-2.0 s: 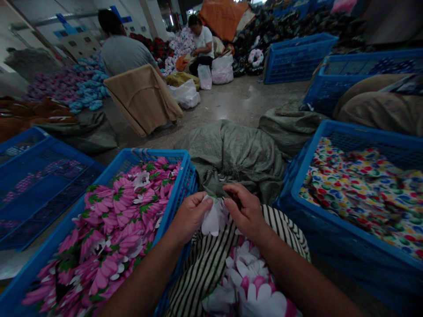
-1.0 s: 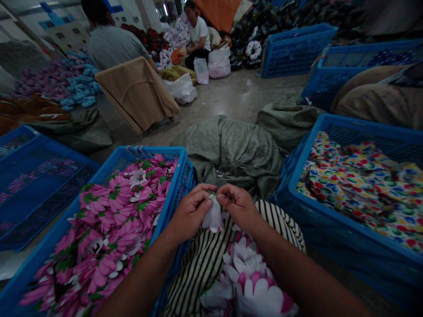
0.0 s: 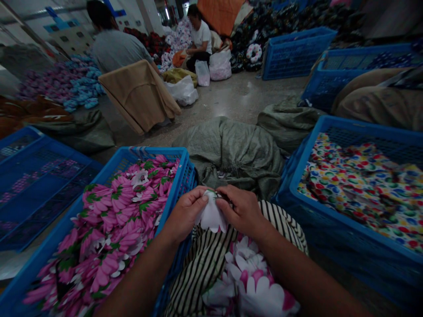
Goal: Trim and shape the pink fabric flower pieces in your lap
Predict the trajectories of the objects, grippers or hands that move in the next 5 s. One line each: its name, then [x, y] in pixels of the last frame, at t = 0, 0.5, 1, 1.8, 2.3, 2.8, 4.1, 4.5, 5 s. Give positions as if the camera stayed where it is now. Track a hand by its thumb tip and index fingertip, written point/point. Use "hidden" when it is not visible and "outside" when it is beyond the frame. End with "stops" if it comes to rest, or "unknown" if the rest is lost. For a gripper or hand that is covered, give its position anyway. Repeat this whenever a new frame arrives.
pink and white fabric flower: [213, 213] [215, 213] [214, 206] [215, 211] [211, 192] [215, 197] [212, 224] [211, 214] [209, 204]
small dark thread snips: [223, 195] [225, 180] [227, 189] [223, 194] [227, 176] [229, 179] hidden [225, 182] [231, 190]
left hand: [210, 197]/[215, 195] [210, 198]/[215, 200] [210, 192]/[214, 192] [211, 196]/[215, 199] [199, 178]/[200, 179] [205, 185]/[203, 184] [216, 197]/[213, 203] [208, 188]/[205, 195] [205, 181]/[205, 184]
right hand: [218, 201]/[215, 195] [229, 187]/[223, 185] [225, 192]/[221, 184] [226, 190]/[218, 187] [234, 179]/[230, 177] [226, 184]/[229, 188] [222, 193]/[224, 207] [230, 181]/[221, 186] [221, 197]/[221, 199]

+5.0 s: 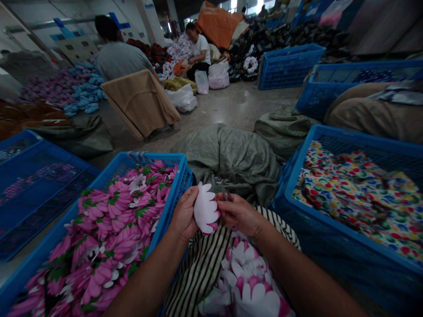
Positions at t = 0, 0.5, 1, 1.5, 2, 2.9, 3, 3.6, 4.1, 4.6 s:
pink and white fabric flower: [206, 210] [217, 200] [209, 196] [171, 192] hidden hidden hidden hidden hidden hidden
pink and white fabric flower: hidden hidden hidden hidden hidden outside outside [293, 253] [260, 246] [219, 211]
small dark thread snips: [227, 195] [231, 190] [235, 187] hidden hidden hidden hidden hidden hidden hidden
left hand: [202, 187]/[201, 190] [208, 192]/[203, 185] [205, 192]/[208, 191] [155, 173]/[163, 178] [156, 264]/[158, 252] outside outside [297, 270]/[258, 212] [263, 223]/[246, 225] [182, 185]/[192, 186]
right hand: [217, 202]/[217, 204] [218, 195]/[220, 199] [224, 191]/[227, 196] [226, 193]/[229, 202] [307, 225]/[307, 232] outside outside [305, 251]/[299, 258] [276, 210]/[268, 209] [228, 186]/[233, 194]

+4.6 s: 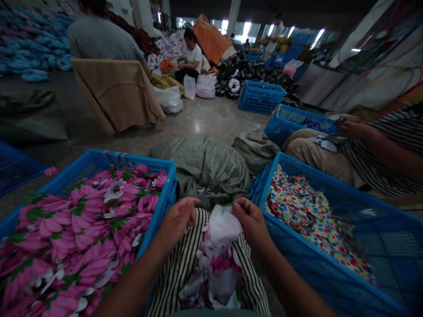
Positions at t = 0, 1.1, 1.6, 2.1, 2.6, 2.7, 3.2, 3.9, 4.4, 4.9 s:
pink and white fabric flower: [223, 225] [209, 226] [230, 241] [231, 247] [225, 230] [222, 224] [227, 228] [234, 235] [233, 236] [227, 223]
left hand: [195, 203]/[200, 203] [211, 204]/[210, 213] [227, 209]/[221, 214] [231, 213]/[225, 218] [217, 202]/[211, 204] [215, 199]/[209, 201] [221, 212]/[218, 216] [231, 215]/[224, 217] [230, 217]/[224, 218] [224, 207]/[225, 203]
right hand: [233, 205]/[234, 211] [222, 199]/[226, 205] [238, 213]/[232, 220] [237, 216]/[232, 225] [249, 204]/[230, 211] [243, 213]/[230, 217] [246, 215]/[243, 225] [252, 213]/[238, 210] [250, 213]/[236, 213] [254, 203]/[240, 204]

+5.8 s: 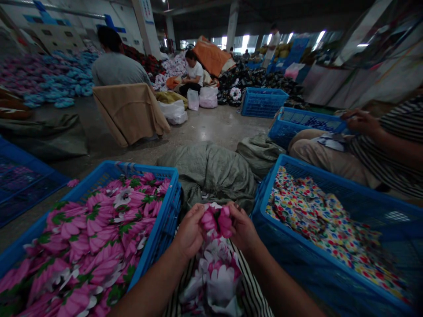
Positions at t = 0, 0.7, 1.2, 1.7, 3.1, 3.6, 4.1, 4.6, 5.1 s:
pink and white fabric flower: [216, 220] [217, 217] [215, 227] [101, 212] hidden hidden hidden hidden hidden
pink and white fabric flower: hidden hidden hidden hidden [208, 250] [204, 250] [207, 254] [210, 253] [205, 235]
small dark thread snips: hidden hidden hidden hidden [231, 250] hidden hidden hidden [227, 230]
right hand: [227, 204]/[228, 215] [217, 210]/[216, 213] [222, 223]/[211, 232] [233, 221]/[233, 230] [216, 253]/[217, 256] [221, 252]/[213, 247] [219, 238]/[213, 251] [226, 225]/[219, 242] [215, 231]/[219, 238]

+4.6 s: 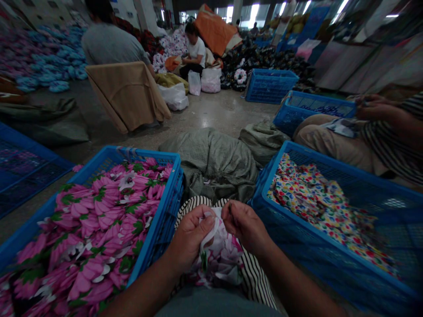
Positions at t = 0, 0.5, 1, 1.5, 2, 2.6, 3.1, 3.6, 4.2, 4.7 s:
pink and white fabric flower: [214, 231] [209, 215] [211, 212] [209, 219] [210, 215] [210, 208] [209, 213] [105, 202] hidden hidden
pink and white fabric flower: hidden hidden hidden hidden hidden hidden hidden hidden [233, 265] [217, 231]
small dark thread snips: hidden [231, 211] [238, 207] [231, 206] [224, 205] [229, 202] hidden hidden [261, 223] [239, 224]
left hand: [216, 216]/[213, 223] [209, 201]/[208, 200] [197, 196]/[207, 198] [208, 208]/[207, 213] [207, 210]/[207, 215] [201, 204]/[202, 204] [197, 201]/[203, 201] [99, 191]/[114, 202] [230, 257]/[232, 266] [214, 222]/[211, 213]
right hand: [231, 205]/[223, 221] [219, 212]/[223, 218] [227, 214]/[226, 210] [216, 214]/[221, 215] [212, 209]/[216, 213] [218, 202]/[221, 209] [226, 206]/[227, 213] [225, 212]/[228, 222] [250, 222]/[253, 229] [224, 226]/[220, 225]

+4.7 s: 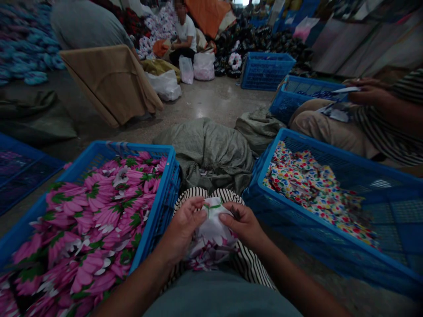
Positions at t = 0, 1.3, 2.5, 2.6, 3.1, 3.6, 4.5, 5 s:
pink and white fabric flower: [213, 221] [202, 227] [199, 226] [201, 224] [206, 227] [206, 229] [208, 233] [214, 213]
small dark thread snips: [235, 212] hidden hidden hidden hidden hidden [227, 202] [238, 198]
left hand: [209, 212]/[206, 203] [206, 215]/[202, 211] [198, 219]/[195, 215] [200, 216]/[195, 212] [208, 215]/[206, 205] [207, 206]/[207, 205] [209, 210]/[210, 210] [210, 239]/[223, 241]
right hand: [220, 216]/[216, 214] [222, 191]/[222, 198] [226, 194]/[216, 194] [220, 203]/[210, 201] [210, 212]/[213, 218] [232, 201]/[221, 203] [228, 197]/[223, 211] [222, 205]/[224, 200]

